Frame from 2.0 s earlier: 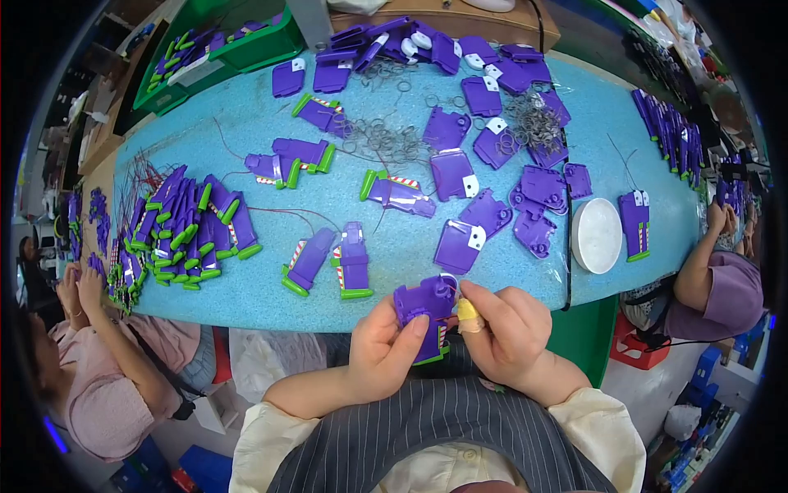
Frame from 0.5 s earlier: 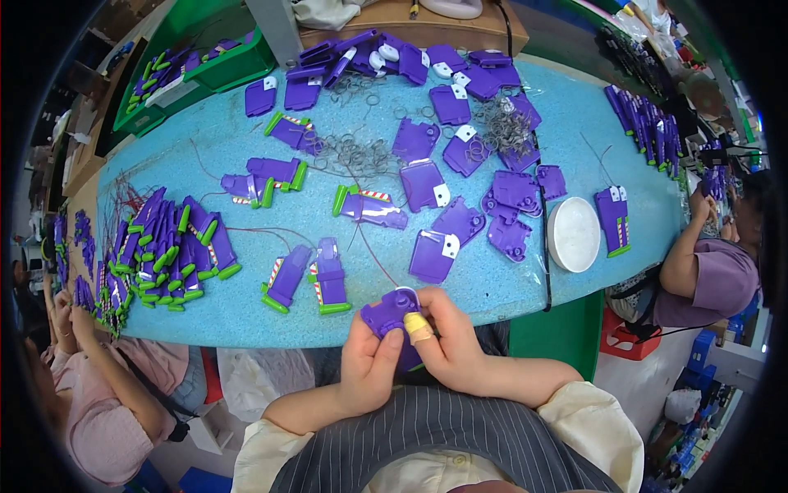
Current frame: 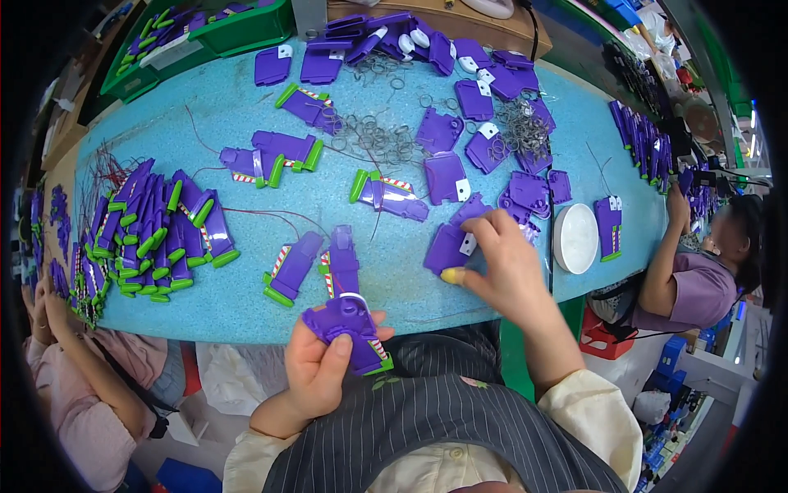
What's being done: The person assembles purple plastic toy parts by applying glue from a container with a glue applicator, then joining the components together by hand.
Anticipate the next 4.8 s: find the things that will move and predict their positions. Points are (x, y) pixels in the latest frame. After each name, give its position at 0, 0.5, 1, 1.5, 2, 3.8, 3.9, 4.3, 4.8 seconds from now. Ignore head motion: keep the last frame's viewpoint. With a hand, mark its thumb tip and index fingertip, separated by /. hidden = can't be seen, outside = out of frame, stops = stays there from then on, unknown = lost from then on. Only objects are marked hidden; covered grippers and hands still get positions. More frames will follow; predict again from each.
purple toy wing assembly with green tip: (350, 330) (361, 335) (346, 319) (336, 330) (355, 345) (457, 327) (457, 328) (477, 372) (412, 352)
purple cover plate with white tab: (449, 249) (481, 236) (457, 232) (444, 245) stops
small metal torsion spring: hidden hidden hidden hidden (444, 126) (478, 310) (478, 310) (486, 370) (422, 335)
left hand: (344, 338)/(347, 303) (353, 336)/(358, 305) (337, 320)/(343, 291) (326, 331)/(327, 294) (347, 347)/(348, 310) (454, 336)/(468, 305) (454, 337)/(468, 307) (453, 381)/(472, 364) (408, 364)/(424, 334)
right hand: (458, 271)/(472, 232) (506, 239)/(496, 214) (473, 225)/(460, 209) (488, 133)/(489, 119) (458, 129)/(465, 133) (493, 318)/(492, 307) (493, 319)/(493, 307) (513, 366)/(504, 353) (480, 100)/(485, 78)

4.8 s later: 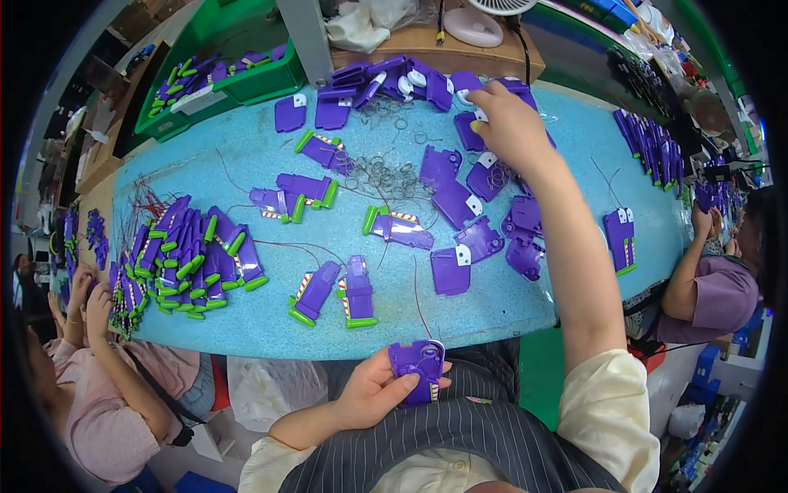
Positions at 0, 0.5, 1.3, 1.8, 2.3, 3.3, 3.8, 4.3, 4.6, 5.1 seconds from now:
purple toy wing assembly with green tip: (419, 369) (415, 367) (433, 376) (443, 374) (446, 370) (440, 341) (425, 314) (457, 344) (458, 365) (456, 345)
purple cover plate with white tab: (469, 129) (473, 141) (486, 350) (445, 357) (450, 352) (431, 326) (408, 299) (458, 341) (458, 363) (458, 341)
small metal torsion spring: (428, 352) (423, 349) (446, 347) hidden hidden hidden hidden hidden hidden hidden
left hand: (414, 379)/(431, 352) (412, 375)/(426, 346) (435, 389)/(444, 347) (442, 388)/(452, 345) (445, 373)/(452, 349) (434, 338)/(432, 323) (423, 319)/(422, 305) (452, 356)/(449, 337) (456, 373)/(457, 353) (459, 353)/(458, 338)
right hand: (478, 130)/(481, 108) (470, 153)/(475, 122) (489, 353)/(485, 312) (458, 357)/(445, 335) (466, 350)/(468, 323) (468, 369)/(470, 341) (454, 343)/(452, 340) (484, 345)/(471, 297) (481, 353)/(471, 330) (478, 350)/(479, 334)

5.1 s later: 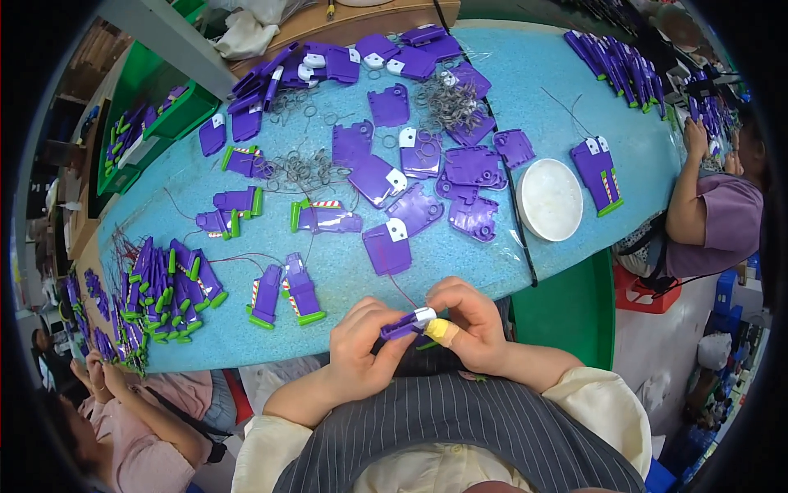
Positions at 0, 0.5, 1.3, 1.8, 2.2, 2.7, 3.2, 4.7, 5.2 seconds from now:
purple toy wing assembly with green tip: (408, 327) (457, 322) (609, 158) (609, 169) stops
purple cover plate with white tab: (387, 248) (387, 248) (387, 248) (387, 248) (397, 262) (385, 362) (412, 334) (464, 345) (454, 341)
purple cover plate with white tab: (406, 323) (459, 315) (611, 138) (603, 150) stops
purple casing plate with white tab: (377, 180) (377, 180) (376, 184) (348, 132) (214, 195) (353, 322) (406, 334) (460, 352) (450, 346)
purple toy wing with green tip and wire: (326, 218) (326, 218) (342, 186) (352, 166) (255, 161) stops
purple casing plate with white tab: (352, 143) (352, 143) (352, 143) (352, 143) (352, 143) (352, 143) (352, 143) (323, 130) (347, 185)
left hand: (411, 334)/(405, 319) (456, 349)/(431, 328) (338, 207)/(367, 164) (324, 155)/(337, 137) (207, 210)/(203, 205) (350, 340)/(355, 311) (406, 360)/(417, 324) (308, 128)/(323, 120) (321, 188)/(344, 167)
right hand: (432, 329)/(429, 312) (477, 322)/(466, 301) (620, 153)/(625, 139) (423, 262)/(422, 221) (404, 278)/(406, 249) (413, 348)/(398, 321) (430, 330)/(410, 304) (474, 341)/(467, 329) (459, 332)/(443, 322)

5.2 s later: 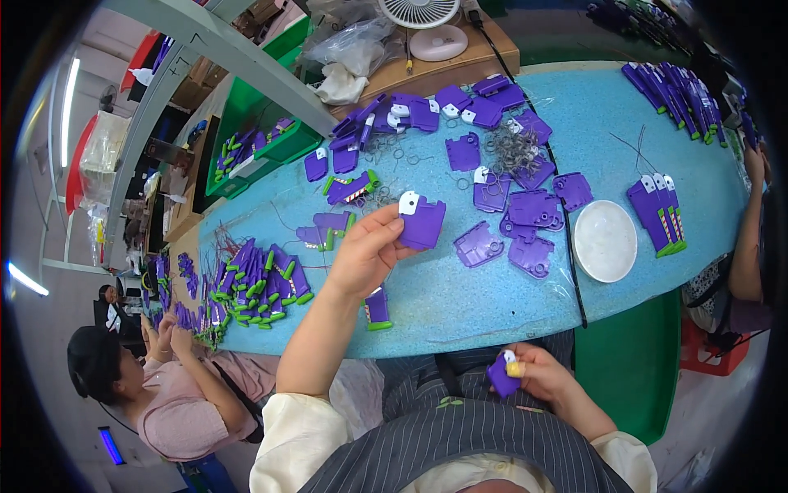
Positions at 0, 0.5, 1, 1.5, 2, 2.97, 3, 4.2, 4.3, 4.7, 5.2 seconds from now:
purple cover plate with white tab: (504, 373) (529, 340) (466, 313) hidden hidden hidden hidden hidden hidden hidden hidden
purple casing plate with white tab: (500, 378) (525, 341) (463, 315) hidden hidden hidden hidden hidden hidden hidden hidden
purple casing plate with white tab: (421, 221) (421, 246) stops
purple base plate with pivot hole: (345, 158) (345, 158) (345, 158) (345, 158) (386, 213) (465, 322) (465, 324) (431, 309) (454, 334) (447, 327) (453, 337)
purple cover plate with white tab: hidden hidden hidden hidden hidden (446, 323) (446, 324) (463, 284) stops
purple toy wing with green tip and wire: (345, 306) (345, 306) (345, 306) (345, 306) (345, 306) (345, 306) (345, 306) (410, 341) (419, 343) (422, 355) (432, 362)
left hand: (400, 221)/(421, 206) (409, 308)/(395, 274) (430, 324)/(413, 282) (399, 291)/(385, 267) (349, 146)/(352, 139) (422, 358)/(422, 321) (422, 355)/(424, 318) (393, 318)/(408, 301) (419, 342)/(422, 322) (415, 341)/(425, 316) (429, 353)/(438, 328)
right hand: (510, 366)/(498, 355) (526, 316)/(524, 305) (469, 300)/(466, 292) (488, 343)/(483, 326) unknown

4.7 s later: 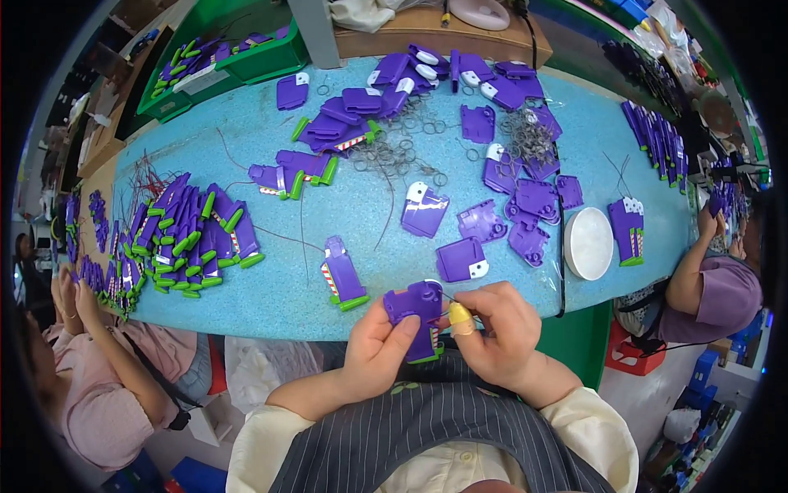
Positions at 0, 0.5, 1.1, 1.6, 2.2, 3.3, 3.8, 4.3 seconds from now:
purple base plate with pivot hole: (414, 303) (426, 314) (430, 324) (419, 304) (377, 283) (443, 304) (456, 315) (467, 348)
purple toy wing with green tip and wire: (424, 339) (433, 347) (422, 333) (431, 336) (402, 316) (452, 344) (452, 353) (462, 366)
small metal torsion spring: hidden hidden hidden hidden hidden (591, 274) (485, 313) (483, 345)
left hand: (414, 322)/(424, 293) (427, 336)/(437, 308) (431, 339)/(435, 308) (425, 322)/(426, 297) (385, 303)/(390, 271) (447, 325)/(458, 292) (454, 340)/(467, 308) (452, 361)/(471, 344)
right hand: (455, 307)/(463, 294) (460, 316)/(467, 306) (455, 307)/(462, 298) (459, 302)/(453, 274) (463, 213)/(461, 186) (592, 287)/(596, 278) (496, 319)/(495, 311) (496, 342)/(502, 328)

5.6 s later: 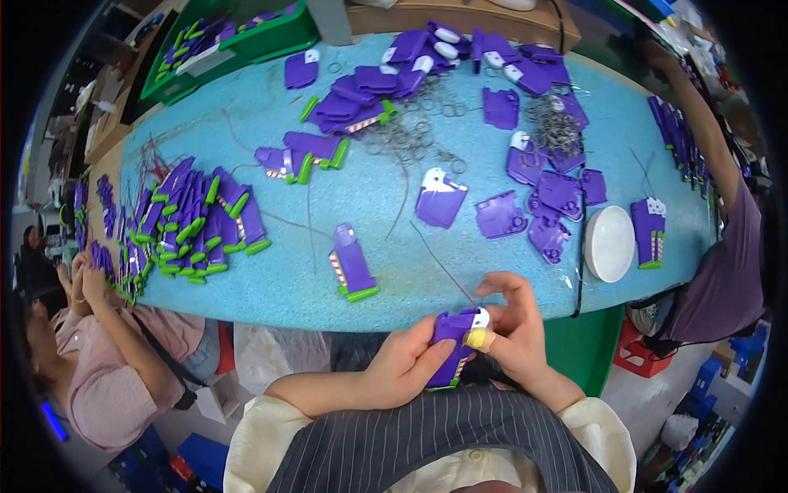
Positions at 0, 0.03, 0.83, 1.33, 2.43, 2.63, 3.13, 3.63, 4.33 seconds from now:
purple base plate with pivot hole: (453, 333) (455, 332) (436, 296) (454, 318) hidden hidden hidden hidden hidden
purple cover plate with white tab: (461, 327) (461, 326) (438, 289) (454, 309) (659, 217) stops
purple toy wing with green tip and wire: (446, 367) (447, 367) (465, 324) (464, 330) (658, 249) stops
purple base plate with pivot hole: (412, 78) (412, 78) (412, 78) (412, 78) (471, 330) (454, 302) (261, 202) (388, 262) (420, 288)
purple cover plate with white tab: hidden hidden hidden hidden (492, 334) (459, 303) (482, 247) stops
purple toy wing with green tip and wire: (250, 223) (250, 223) (250, 223) (250, 223) (250, 223) (250, 223) (313, 259) (452, 327) (420, 340)
left hand: (454, 343)/(463, 327) (454, 345)/(463, 329) (438, 311)/(445, 293) (457, 324)/(455, 305) (458, 317)/(479, 293) (435, 333)/(443, 285) (246, 209)/(256, 203) (350, 283)/(372, 254) (423, 307)/(436, 285)
right hand: (470, 332)/(478, 292) (471, 333)/(478, 296) (472, 348)/(478, 328) (473, 330)/(478, 316) (468, 347)/(491, 277) (450, 328)/(464, 258) (418, 305)/(422, 232) (511, 345)/(493, 306) (482, 281)/(482, 250)

